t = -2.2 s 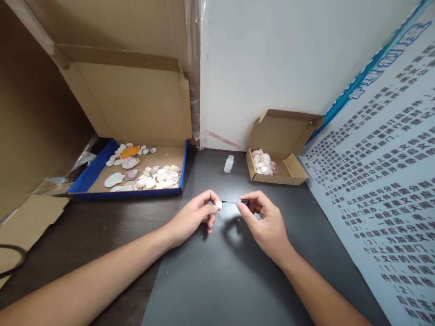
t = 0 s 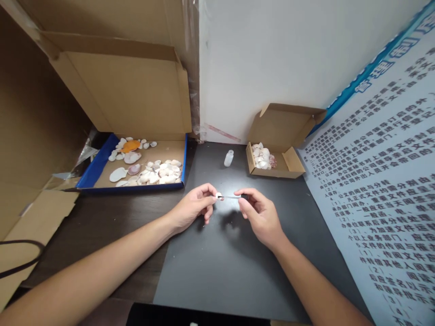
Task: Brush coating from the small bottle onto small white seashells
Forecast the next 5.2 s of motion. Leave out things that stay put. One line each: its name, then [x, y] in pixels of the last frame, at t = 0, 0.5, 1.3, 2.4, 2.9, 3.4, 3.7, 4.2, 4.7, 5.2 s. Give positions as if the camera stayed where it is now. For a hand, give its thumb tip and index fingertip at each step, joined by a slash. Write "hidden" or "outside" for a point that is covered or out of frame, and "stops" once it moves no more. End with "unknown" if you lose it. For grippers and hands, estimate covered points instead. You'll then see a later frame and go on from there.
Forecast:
thin brush with black cap: [234, 197] [235, 199] [237, 202] [236, 203] [235, 201] [236, 200] [236, 201] [235, 200] [235, 209] [236, 201]
right hand: [239, 199]/[234, 197] [240, 200]/[236, 199] [241, 203]/[236, 204] [240, 204]/[237, 207] [239, 205]/[236, 206] [239, 204]/[237, 206] [238, 204]/[237, 208] [237, 206]/[236, 209] [237, 214]/[237, 216] [238, 206]/[238, 210]

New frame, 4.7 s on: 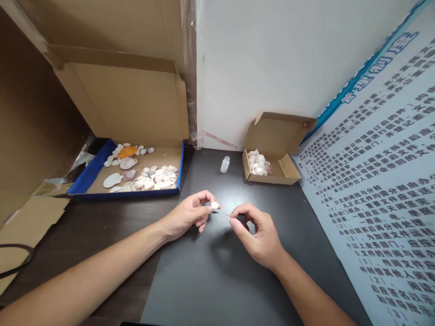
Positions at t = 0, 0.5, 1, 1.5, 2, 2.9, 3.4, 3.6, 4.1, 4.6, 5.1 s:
thin brush with black cap: [230, 216] [232, 207] [231, 207] [232, 204] [229, 205] [228, 209] [228, 209] [228, 209] [230, 208] stops
right hand: [233, 220]/[232, 222] [234, 212]/[233, 216] [233, 213]/[232, 215] [235, 213]/[232, 211] [233, 213]/[230, 212] [231, 212]/[229, 211] [231, 214]/[229, 214] [230, 216]/[227, 215] [232, 213]/[229, 213] stops

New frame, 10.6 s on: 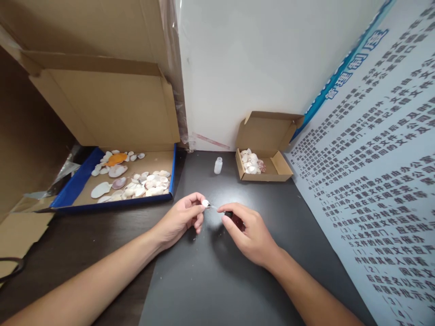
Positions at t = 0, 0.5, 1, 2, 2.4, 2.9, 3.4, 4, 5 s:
thin brush with black cap: [220, 210] [222, 211] [229, 206] [228, 204] [223, 209] [222, 210] [226, 206] [221, 207] [225, 205]
right hand: [226, 218]/[218, 215] [228, 215]/[222, 214] [232, 214]/[224, 213] [232, 211]/[223, 210] [229, 213]/[222, 214] [228, 214]/[221, 214] [229, 213]/[222, 213] [227, 215]/[221, 210] [231, 212]/[226, 205]

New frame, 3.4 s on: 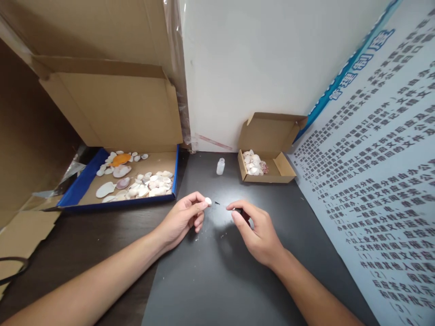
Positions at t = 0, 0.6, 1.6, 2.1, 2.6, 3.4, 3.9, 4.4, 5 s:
small white seashell: [208, 201] [209, 205] [212, 208] [213, 207] [211, 205] [211, 206] [210, 208] [210, 207] [212, 213]
left hand: [212, 202]/[206, 207] [213, 206]/[208, 207] [215, 206]/[211, 210] [215, 208]/[211, 210] [214, 206]/[208, 208] [213, 207]/[208, 208] [212, 208]/[208, 209] [213, 209]/[209, 210] [214, 216]/[212, 214]
right hand: [232, 215]/[225, 214] [230, 216]/[225, 211] [234, 213]/[229, 207] [234, 212]/[231, 207] [232, 214]/[230, 211] [230, 216]/[228, 213] [231, 214]/[228, 210] [237, 207]/[235, 205] [235, 213]/[238, 207]

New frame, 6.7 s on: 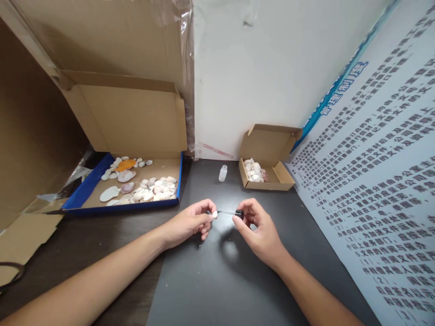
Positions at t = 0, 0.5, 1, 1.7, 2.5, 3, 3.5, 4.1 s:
right hand: [235, 217]/[240, 213] [235, 218]/[238, 214] [236, 217]/[239, 213] [235, 219]/[238, 216] [234, 217]/[233, 218] [235, 215]/[237, 219] [231, 220]/[232, 220] [230, 223]/[229, 222]

